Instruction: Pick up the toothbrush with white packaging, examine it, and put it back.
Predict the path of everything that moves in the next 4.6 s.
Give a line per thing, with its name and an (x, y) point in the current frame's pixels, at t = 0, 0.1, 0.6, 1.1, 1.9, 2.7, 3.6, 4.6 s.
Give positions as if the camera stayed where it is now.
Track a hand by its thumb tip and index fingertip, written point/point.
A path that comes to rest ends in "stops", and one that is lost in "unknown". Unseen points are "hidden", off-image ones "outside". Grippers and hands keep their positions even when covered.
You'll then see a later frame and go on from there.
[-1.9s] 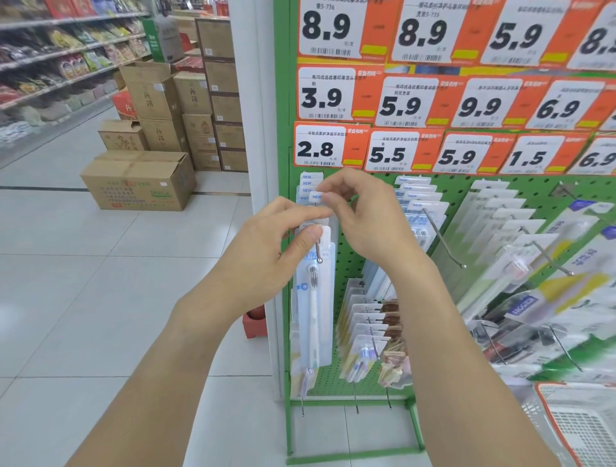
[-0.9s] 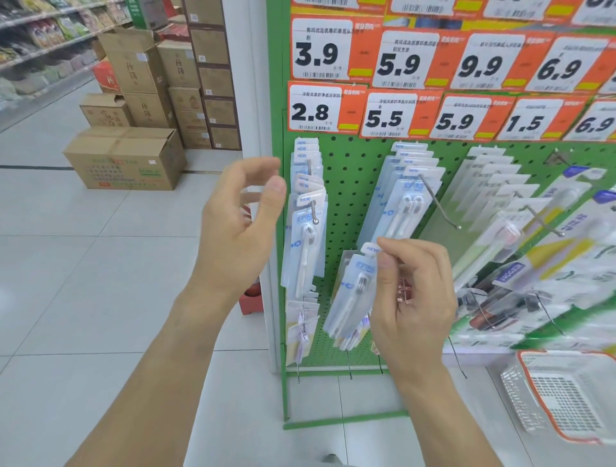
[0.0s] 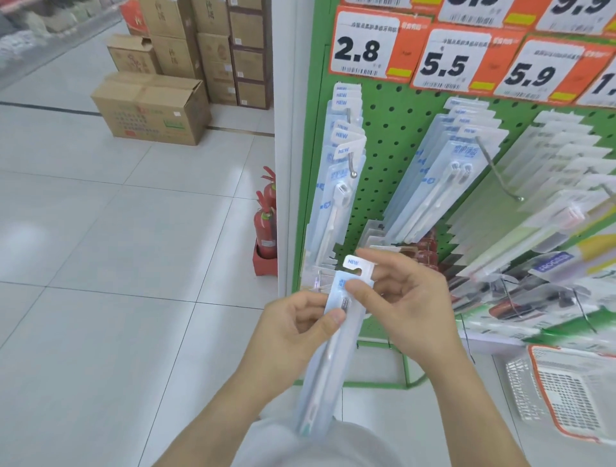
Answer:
toothbrush in white and pale blue pack: (333, 347) (339, 347) (356, 350) (358, 336) (351, 311) (353, 329) (351, 308) (342, 330)
left hand: (340, 314)/(342, 302) (348, 326)/(347, 315) (350, 341)/(352, 342) (337, 357)/(339, 353) (321, 346)/(351, 308) (339, 349)/(346, 299) (310, 323)/(297, 318) (329, 322)/(314, 337)
right hand: (347, 285)/(354, 253) (358, 280)/(367, 253) (371, 295)/(390, 259) (381, 287)/(403, 264) (377, 291)/(390, 263) (385, 294)/(388, 279) (394, 300)/(406, 290) (375, 303)/(367, 303)

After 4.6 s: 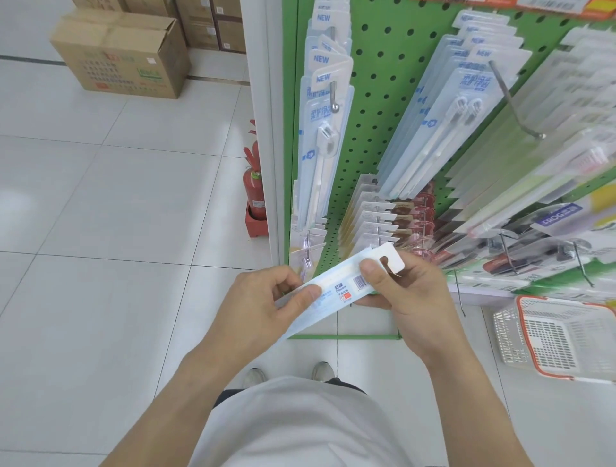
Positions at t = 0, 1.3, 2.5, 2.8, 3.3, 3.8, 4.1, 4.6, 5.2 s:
toothbrush in white and pale blue pack: (329, 294) (330, 266) (327, 188) (328, 177) (313, 179) (308, 173) (308, 173) (307, 172) (317, 161)
toothbrush in white and pale blue pack: hidden hidden hidden hidden hidden hidden (350, 116) (373, 104) (370, 211)
left hand: (316, 286)/(300, 301) (317, 243)/(331, 221) (282, 123)/(279, 63) (315, 81)/(324, 25) (317, 75)/(338, 38) (319, 67)/(341, 30) (320, 65)/(339, 31) (319, 62)/(336, 27) (276, 69)/(279, 6)
right hand: (365, 265)/(357, 265) (333, 256)/(336, 226) (329, 157)/(359, 86) (324, 149)/(356, 83) (395, 31)/(380, 17) (344, 24)/(335, 11) (346, 16)/(330, 6) (420, 56)/(413, 38) (424, 145)/(414, 122)

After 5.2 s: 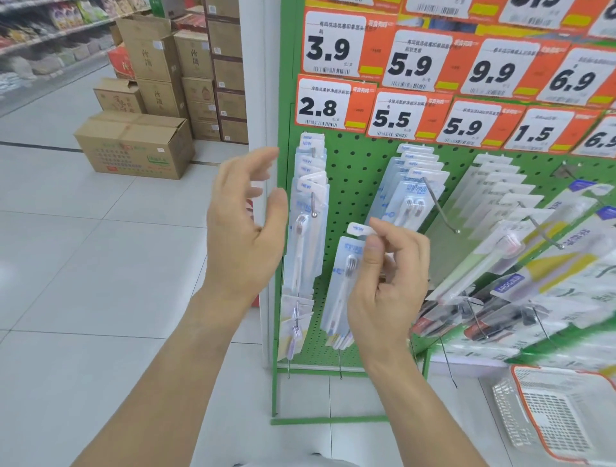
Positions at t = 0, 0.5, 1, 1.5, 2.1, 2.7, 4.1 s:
toothbrush in white and pale blue pack: (345, 284) (308, 374) (319, 385) (336, 397) (339, 379) (349, 356) (349, 327)
left hand: (274, 188)/(278, 156) (291, 332)/(306, 324) (314, 357)/(323, 352) (331, 376)/(339, 375) (320, 396)/(327, 393) (298, 370)/(309, 394) (310, 352)/(318, 353)
right hand: (380, 236)/(371, 220) (323, 287)/(318, 280) (340, 319)/(334, 320) (346, 338)/(343, 329) (356, 328)/(360, 313) (377, 309)/(382, 305) (370, 306)/(387, 282)

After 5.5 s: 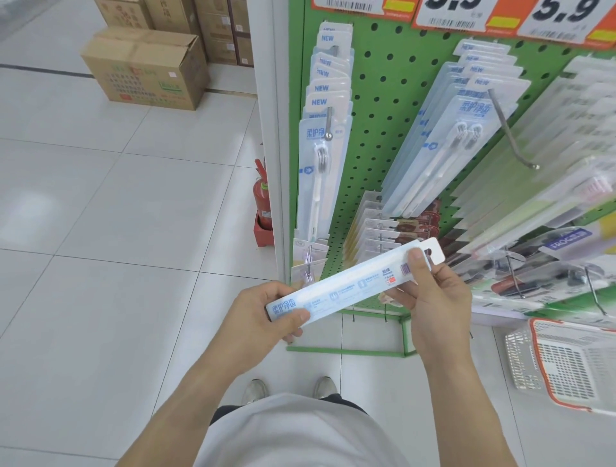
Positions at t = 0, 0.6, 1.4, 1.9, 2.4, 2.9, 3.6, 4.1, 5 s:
toothbrush in white and pale blue pack: (353, 283) (322, 302) (340, 259) (325, 246) (319, 229) (329, 202) (315, 191) (318, 196) (317, 183)
toothbrush in white and pale blue pack: hidden hidden hidden hidden hidden hidden hidden (344, 93) (362, 248)
left hand: (304, 312)/(301, 307) (317, 302)/(301, 319) (335, 286)/(337, 260) (307, 225)/(317, 204) (304, 196)/(307, 172) (317, 100)/(333, 42) (329, 88)/(349, 66) (334, 84)/(347, 63) (296, 86)/(316, 75)
right hand: (413, 252)/(400, 257) (333, 292)/(343, 281) (326, 277)/(347, 251) (327, 221)/(351, 180) (324, 196)/(346, 156) (332, 178)/(348, 154) (345, 37)/(339, 27) (364, 44)/(349, 26) (418, 210)/(409, 185)

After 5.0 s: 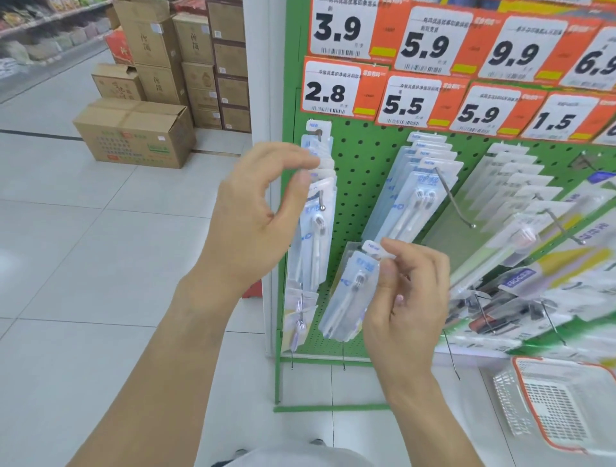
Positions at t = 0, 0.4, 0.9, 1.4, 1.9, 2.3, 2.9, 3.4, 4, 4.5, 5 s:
toothbrush in white and pale blue pack: (352, 292) (313, 354) (324, 373) (338, 367) (356, 352) (360, 344) (354, 350) (331, 373) (345, 333) (349, 335) (348, 331)
left hand: (297, 171)/(311, 163) (305, 315)/(305, 296) (318, 335)/(326, 336) (330, 350)/(336, 360) (322, 366)/(330, 371) (314, 376)/(321, 366) (323, 381)/(326, 357) (330, 377)/(338, 343) (315, 358)/(349, 330) (316, 356)/(329, 341) (302, 360)/(296, 342)
right hand: (394, 259)/(385, 239) (346, 285)/(340, 270) (341, 325)/(347, 283) (362, 328)/(376, 293) (386, 307)/(380, 300) (400, 302)/(390, 304) (406, 302)/(388, 309) (368, 325)/(363, 311) (361, 311)/(357, 314) (377, 314)/(376, 300) (384, 317)/(384, 305)

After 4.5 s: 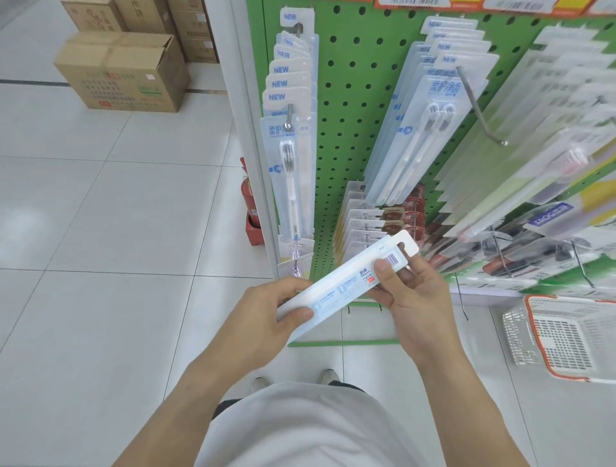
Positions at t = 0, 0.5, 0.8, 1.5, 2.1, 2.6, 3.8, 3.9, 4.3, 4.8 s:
toothbrush in white and pale blue pack: (345, 286) (344, 281) (340, 296) (329, 287) (321, 276) (298, 238) (288, 206) (294, 200) (294, 192) (282, 196)
left hand: (308, 308)/(321, 292) (294, 312)/(287, 293) (309, 328)/(284, 325) (312, 317)/(311, 273) (317, 282)/(331, 263) (291, 252)/(301, 236) (262, 143)/(252, 66) (273, 114)/(267, 41) (280, 101)/(295, 55) (281, 88)/(297, 55)
right hand: (377, 263)/(376, 247) (385, 265)/(386, 252) (376, 263)/(374, 258) (345, 274)/(354, 257) (323, 277)/(338, 247) (274, 241)/(297, 211) (263, 188)/(314, 103) (264, 193)/(315, 108) (315, 145)/(318, 100) (325, 32)/(319, 5)

